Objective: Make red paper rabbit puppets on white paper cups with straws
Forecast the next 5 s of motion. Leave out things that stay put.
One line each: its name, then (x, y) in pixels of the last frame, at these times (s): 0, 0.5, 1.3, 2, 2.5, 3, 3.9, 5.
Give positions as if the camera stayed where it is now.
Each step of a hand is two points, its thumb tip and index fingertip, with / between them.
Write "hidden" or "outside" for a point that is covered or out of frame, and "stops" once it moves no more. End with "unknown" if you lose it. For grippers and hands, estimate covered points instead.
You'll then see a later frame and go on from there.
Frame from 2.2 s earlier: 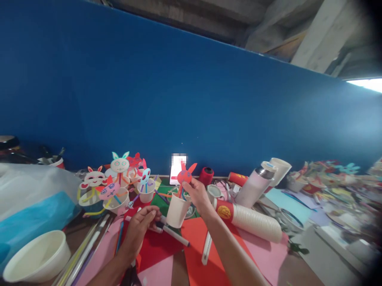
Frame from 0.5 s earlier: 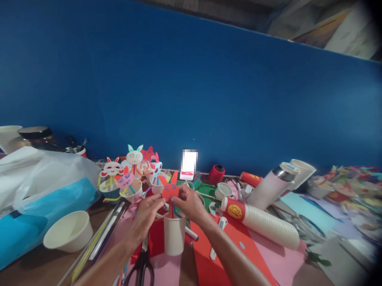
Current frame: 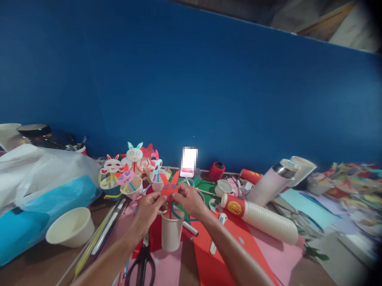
white paper cup with red rabbit puppet and straws: (171, 218) (173, 219) (159, 198) (157, 198) (158, 200) (156, 205) (159, 208) (160, 207)
left hand: (168, 196)/(167, 204) (170, 198)/(172, 201) (151, 184)/(149, 189) (152, 185)/(151, 189) (155, 186)/(152, 191) (156, 189)/(158, 188) (159, 190)/(159, 193) (160, 190)/(160, 192)
right hand: (173, 195)/(172, 195) (174, 196)/(173, 195) (179, 200)/(179, 194) (173, 196)/(176, 196) (174, 194)/(175, 196) (185, 183)/(183, 184) (163, 218)/(163, 202) (164, 216)/(165, 201)

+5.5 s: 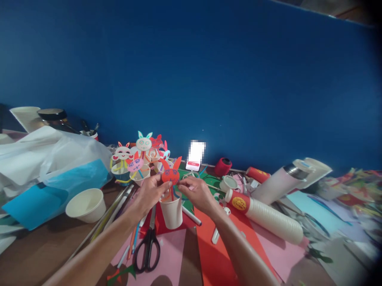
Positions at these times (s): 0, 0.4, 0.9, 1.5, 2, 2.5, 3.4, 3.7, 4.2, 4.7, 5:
white paper cup with red rabbit puppet and straws: (171, 200) (173, 204) (177, 205) (188, 193) (207, 178) (213, 174) (193, 183) (195, 183) (189, 188) stops
left hand: (174, 183)/(175, 178) (177, 186)/(178, 184) (176, 187)/(180, 186) (173, 184)/(176, 183) (178, 190)/(180, 192) (180, 191)/(181, 192) (179, 195)/(184, 188) (170, 185)/(173, 183) (175, 187)/(176, 188) (175, 188)/(174, 189) (173, 190)/(172, 191)
right hand: (180, 186)/(178, 188) (179, 187)/(181, 192) (181, 187)/(184, 193) (193, 178)/(192, 183) (214, 168)/(213, 172) (221, 165)/(219, 169) (201, 170)/(201, 175) (203, 171)/(203, 176) (196, 174)/(195, 177) stops

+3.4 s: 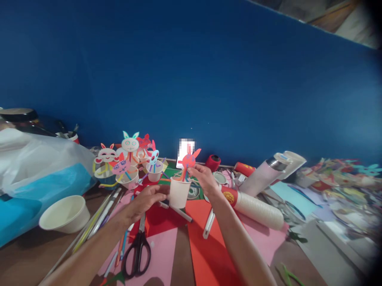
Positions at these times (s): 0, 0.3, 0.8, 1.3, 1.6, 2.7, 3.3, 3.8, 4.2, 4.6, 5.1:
left hand: (168, 195)/(173, 188) (158, 186)/(162, 184) (164, 188)/(165, 188) (163, 188)/(162, 190) (162, 191)/(160, 192) (162, 184)/(165, 181) (170, 194)/(174, 193) (177, 202)/(180, 193) (176, 201)/(181, 194) (175, 198)/(180, 192) (172, 198)/(178, 194)
right hand: (189, 169)/(190, 174) (191, 169)/(191, 174) (184, 173)/(183, 176) (183, 173)/(183, 176) (182, 175)/(181, 177) (185, 172)/(184, 175) (185, 171)/(183, 174) (183, 173)/(182, 177) (184, 174)/(181, 175) (191, 170)/(188, 166) (204, 165)/(200, 162)

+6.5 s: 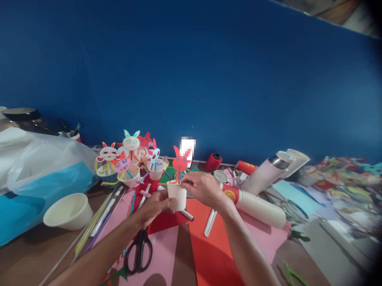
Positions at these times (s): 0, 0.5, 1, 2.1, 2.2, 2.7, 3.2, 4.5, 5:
white paper cup with red rabbit puppet and straws: (177, 185) (188, 175) (192, 182) (191, 187) stops
left hand: (176, 198)/(181, 192) (166, 185)/(169, 185) (165, 184)/(168, 188) (166, 187)/(168, 188) (166, 187)/(168, 188) (166, 187)/(168, 189) (166, 187)/(168, 189) (166, 186)/(168, 187) (181, 177)/(183, 177)
right hand: (185, 183)/(182, 186) (197, 175)/(195, 178) (199, 180)/(196, 182) (198, 184)/(196, 187) (198, 184)/(195, 187) (196, 186)/(195, 186) (196, 187)/(194, 186) (204, 171)/(201, 171) (198, 176)/(194, 175)

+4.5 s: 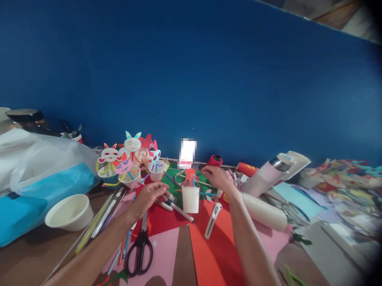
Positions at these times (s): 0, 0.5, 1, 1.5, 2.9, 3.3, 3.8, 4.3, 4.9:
white paper cup with red rabbit puppet and straws: (190, 191) (191, 190) (191, 190) (191, 191) (178, 203) (178, 203) (178, 204) (177, 204) (174, 200)
left hand: (167, 188)/(169, 189) (182, 179)/(184, 179) (191, 178)/(192, 182) (194, 178)/(194, 181) (180, 191)/(182, 188) (181, 192)/(182, 192) (178, 193)/(184, 193) (180, 190)/(181, 195) (179, 185)/(177, 192)
right hand: (205, 172)/(201, 172) (199, 178)/(195, 177) (203, 175)/(197, 175) (206, 171)/(203, 169) (196, 164)/(195, 165) (193, 166)/(192, 167) (192, 167)/(191, 168) (191, 168)/(190, 169) (195, 173)/(194, 174)

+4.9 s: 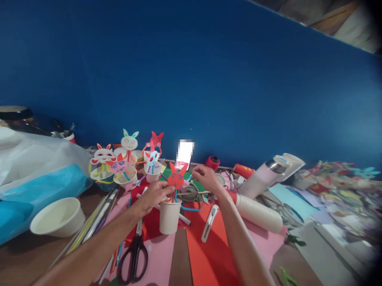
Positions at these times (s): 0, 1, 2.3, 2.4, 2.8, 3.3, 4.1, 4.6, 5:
right hand: (193, 174)/(191, 176) (187, 183)/(186, 182) (175, 186)/(172, 183) stops

